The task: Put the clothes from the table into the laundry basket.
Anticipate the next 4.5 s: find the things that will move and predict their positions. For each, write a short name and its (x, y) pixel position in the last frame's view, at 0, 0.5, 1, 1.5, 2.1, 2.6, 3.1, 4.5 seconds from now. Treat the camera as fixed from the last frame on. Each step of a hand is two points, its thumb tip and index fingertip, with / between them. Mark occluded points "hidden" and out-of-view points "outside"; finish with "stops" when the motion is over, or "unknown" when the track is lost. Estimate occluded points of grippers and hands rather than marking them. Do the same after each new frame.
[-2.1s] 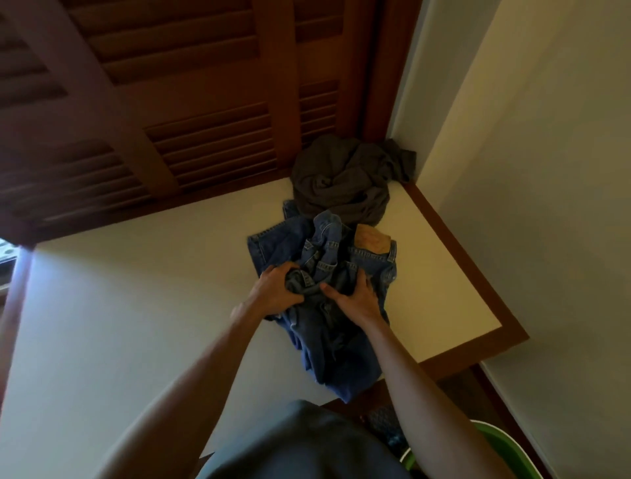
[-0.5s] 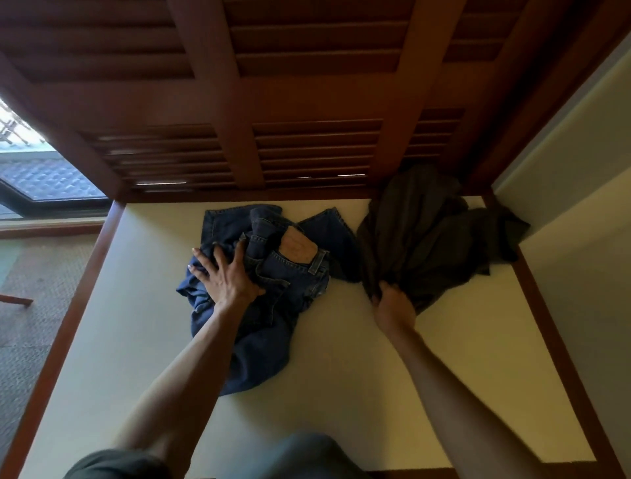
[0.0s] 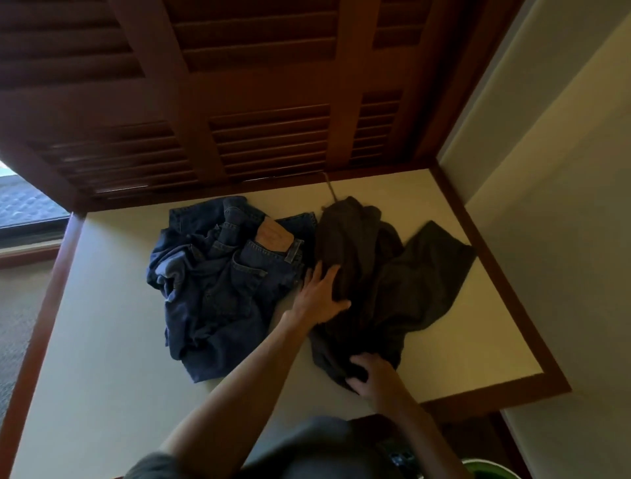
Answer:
blue denim jeans: (225, 281) (225, 281) (225, 281) (225, 281) (225, 281) (225, 281) (225, 281) (241, 319)
dark gray-brown garment: (380, 286) (379, 295) (431, 350) (378, 317) (379, 304) (362, 319) (353, 326) (345, 329)
left hand: (347, 302)/(338, 263) (375, 295)/(359, 291) (404, 224)/(416, 257) (377, 293)/(368, 271) (345, 255)/(369, 272) (358, 288)/(344, 268) (342, 318)/(340, 284) (273, 321)/(244, 271)
right hand: (346, 379)/(345, 360) (354, 320)/(364, 307) (418, 290)/(422, 281) (385, 311)/(393, 296) (377, 303)/(386, 268) (355, 359)/(405, 321) (316, 323)/(347, 276) (315, 333)/(342, 292)

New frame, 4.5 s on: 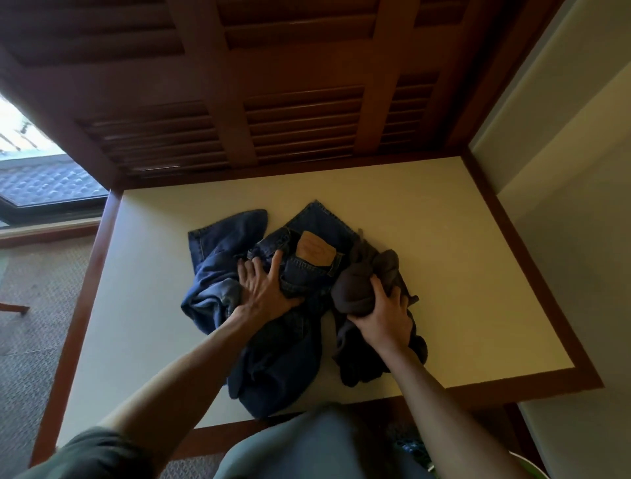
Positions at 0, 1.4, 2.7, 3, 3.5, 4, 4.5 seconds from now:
blue denim jeans: (271, 296) outside outside outside (422, 455) (442, 459) outside
dark gray-brown garment: (373, 311) outside outside stops
left hand: (303, 300)/(275, 250) (501, 448)/(468, 444) outside outside (421, 429)/(412, 353) (413, 412)/(431, 407) outside
right hand: (344, 313)/(372, 275) outside outside outside (467, 470)/(499, 453) (424, 428)/(458, 409) outside

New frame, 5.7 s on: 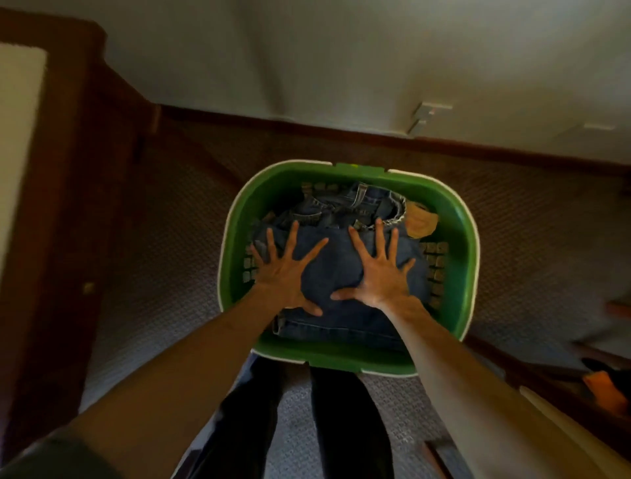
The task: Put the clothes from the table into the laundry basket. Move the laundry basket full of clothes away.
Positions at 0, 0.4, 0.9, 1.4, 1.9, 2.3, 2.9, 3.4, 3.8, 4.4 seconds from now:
blue denim jeans: (335, 267) (333, 243) (333, 246) (334, 247) (332, 250) (334, 257) (349, 306) (349, 306) (349, 306) (356, 293)
green laundry basket with white handles: (347, 269) (347, 269) (347, 269) (347, 269) (347, 269) (347, 269) (347, 280) (348, 332) (346, 314) (348, 295)
left hand: (324, 313)/(322, 237) (324, 276)/(324, 230) (317, 282)/(326, 219) (313, 279)/(318, 225) (317, 286)/(315, 234) (312, 277)/(312, 238) (252, 297)/(236, 281) (317, 325)/(315, 324) (334, 257)/(335, 268) (330, 203)/(333, 247)
right hand: (330, 298)/(351, 229) (327, 265)/(345, 225) (332, 270)/(339, 213) (337, 273)/(346, 227) (337, 278)/(353, 233) (351, 282)/(363, 242) (435, 307)/(462, 291) (399, 316)/(401, 317) (418, 250)/(407, 267) (426, 214)/(410, 247)

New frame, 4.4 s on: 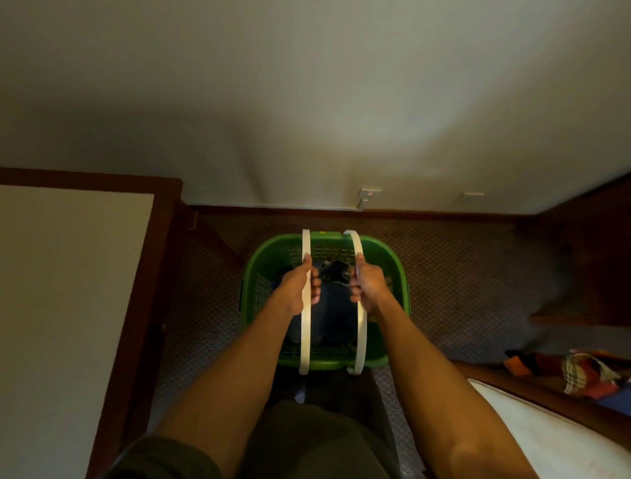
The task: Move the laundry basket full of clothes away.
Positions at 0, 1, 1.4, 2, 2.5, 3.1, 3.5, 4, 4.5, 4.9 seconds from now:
blue denim jeans: (331, 308) (327, 325) (332, 357) outside outside outside outside outside outside outside
green laundry basket with white handles: (325, 301) (318, 332) (316, 392) outside outside hidden hidden hidden hidden hidden
left hand: (310, 256)/(314, 277) (289, 251)/(282, 283) (279, 334)/(282, 384) outside outside unknown
right hand: (359, 256)/(354, 273) (383, 258)/(376, 287) (388, 328)/(381, 363) outside outside unknown

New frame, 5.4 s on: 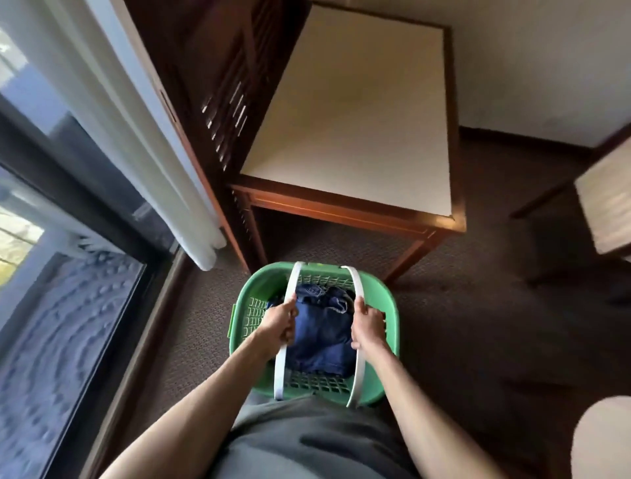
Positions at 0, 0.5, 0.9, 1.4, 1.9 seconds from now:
blue denim jeans: (321, 331) (327, 323) (322, 311) stops
green laundry basket with white handles: (315, 333) (322, 316) (328, 298) stops
left hand: (296, 298)/(289, 316) (306, 283)/(303, 297) (306, 284)/(306, 271) (266, 285)/(256, 265) (277, 291)/(254, 277)
right hand: (361, 295)/(350, 314) (363, 292)/(355, 302) (370, 288)/(374, 268) (380, 302)/(408, 284) (372, 306)/(404, 292)

